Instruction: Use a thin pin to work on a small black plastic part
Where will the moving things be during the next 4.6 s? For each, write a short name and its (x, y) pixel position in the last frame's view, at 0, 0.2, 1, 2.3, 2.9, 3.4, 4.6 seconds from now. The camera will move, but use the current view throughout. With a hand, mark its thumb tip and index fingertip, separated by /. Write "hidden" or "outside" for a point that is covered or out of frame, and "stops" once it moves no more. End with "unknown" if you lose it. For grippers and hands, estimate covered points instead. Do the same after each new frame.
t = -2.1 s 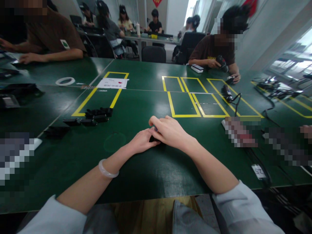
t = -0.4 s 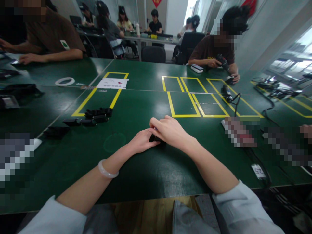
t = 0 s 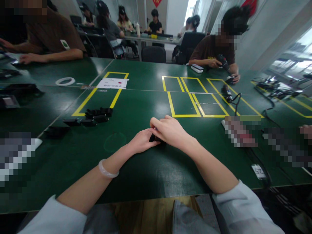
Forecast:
right hand: (151, 129)/(153, 127) (153, 129)/(152, 127) (154, 126)/(153, 126) (174, 115)/(172, 115) (171, 118)/(170, 117) (168, 122)/(166, 120) (167, 121)/(166, 121)

